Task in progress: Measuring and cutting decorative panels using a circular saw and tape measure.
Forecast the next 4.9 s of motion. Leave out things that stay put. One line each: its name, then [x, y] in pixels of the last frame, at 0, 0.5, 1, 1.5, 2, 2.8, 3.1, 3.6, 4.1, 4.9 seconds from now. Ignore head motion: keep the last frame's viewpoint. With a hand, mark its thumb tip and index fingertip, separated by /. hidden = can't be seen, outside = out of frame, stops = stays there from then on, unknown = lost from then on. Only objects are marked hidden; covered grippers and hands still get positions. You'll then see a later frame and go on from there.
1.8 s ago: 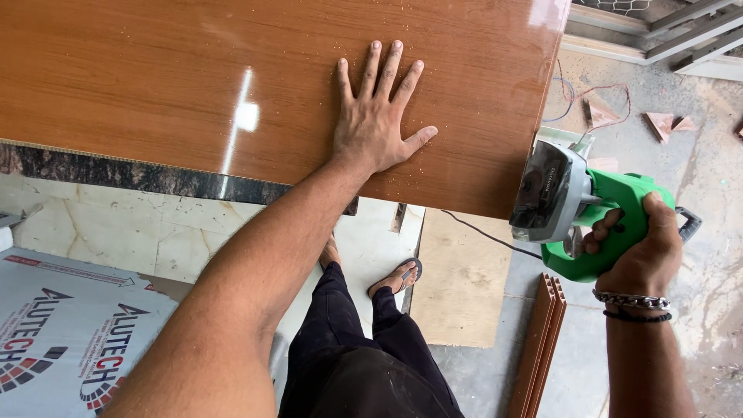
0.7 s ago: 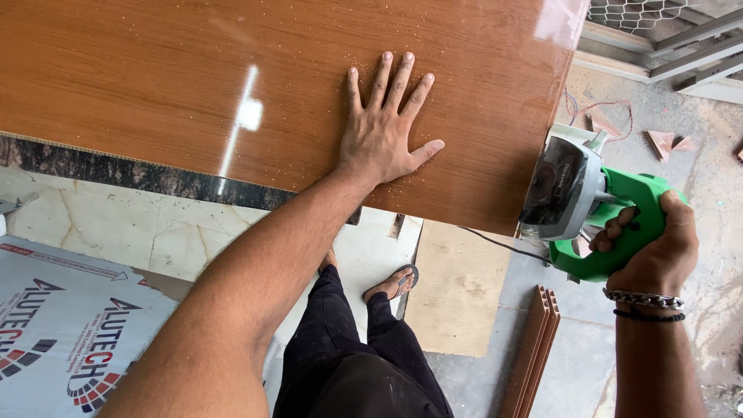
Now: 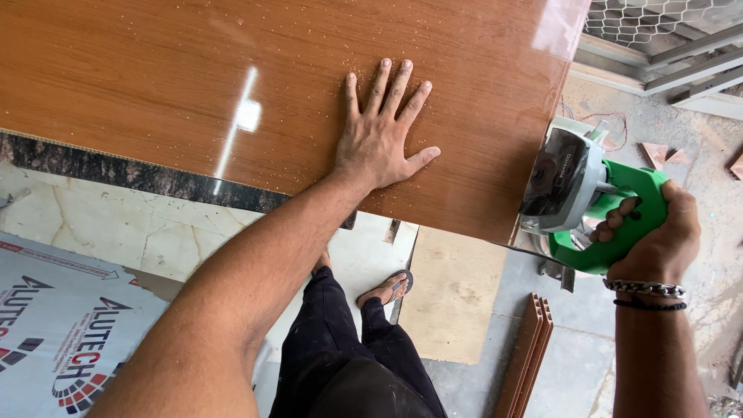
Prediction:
green circular saw: [598, 201] [601, 186] [606, 173] [609, 161] [619, 150] [624, 132] [624, 128] [616, 121] [610, 134] [612, 119]
right hand: [673, 193]/[639, 193] [675, 173]/[640, 179] [683, 156]/[647, 162] [687, 144]/[654, 153] [692, 127]/[659, 137] [698, 107]/[665, 120] [700, 102]/[664, 116] [701, 97]/[657, 116] [695, 118]/[654, 131] [700, 99]/[657, 108]

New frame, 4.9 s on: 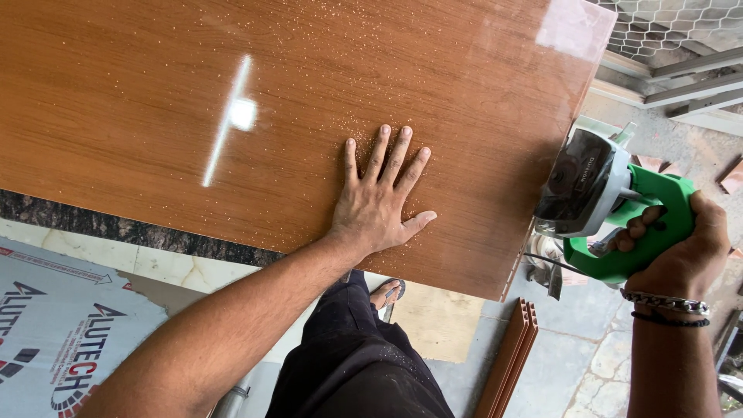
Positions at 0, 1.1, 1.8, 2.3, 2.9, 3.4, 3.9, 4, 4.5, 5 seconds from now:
green circular saw: [612, 204] [619, 187] [626, 171] [632, 159] [637, 147] [642, 138] [648, 127] [649, 125] [656, 113] [659, 103]
right hand: [699, 204]/[657, 201] [709, 180]/[665, 158] [718, 162]/[664, 180] [726, 147]/[674, 164] [732, 132]/[681, 152] [738, 120]/[686, 141] outside/[694, 123] outside/[697, 116] outside/[702, 98] outside/[709, 94]

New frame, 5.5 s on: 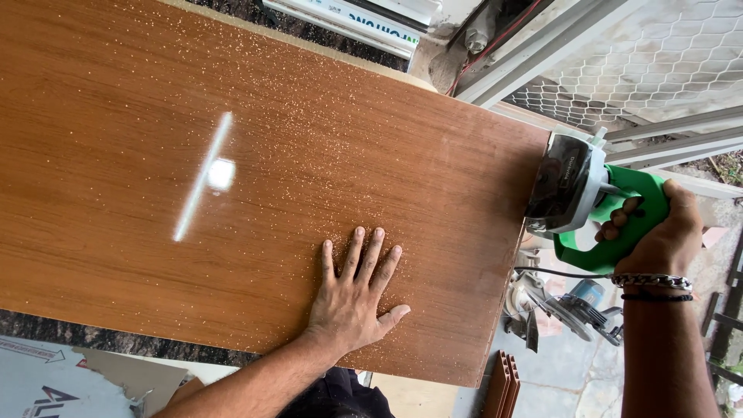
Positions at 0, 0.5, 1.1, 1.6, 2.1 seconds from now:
green circular saw: [596, 203] [599, 194] [603, 181] [610, 166] [661, 135]
right hand: [672, 185]/[633, 198] [677, 170]/[638, 188] [682, 161]/[646, 168] [689, 135]/[652, 156] outside/[708, 120]

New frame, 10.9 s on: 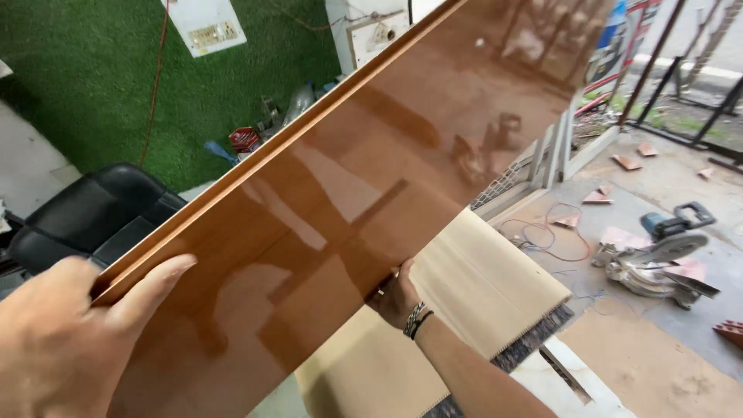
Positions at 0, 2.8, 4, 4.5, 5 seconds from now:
glossy brown wood-grain panel: [319, 226] [412, 335] [380, 341] [379, 340] [393, 296]
left hand: [170, 282]/[121, 286] [481, 368]/[466, 345] unknown
right hand: [408, 255]/[368, 265] [525, 303]/[512, 290] [544, 310]/[509, 279] [542, 301]/[510, 288] [402, 172]/[400, 172]

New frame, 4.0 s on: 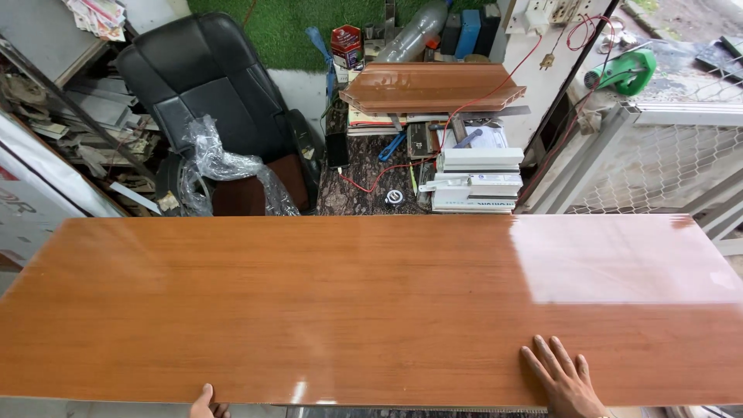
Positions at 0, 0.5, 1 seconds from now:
glossy brown wood-grain panel: [371, 309] [373, 305] [405, 281]
right hand: [543, 406]/[528, 350] [549, 393]/[525, 355] [488, 169]/[486, 167]

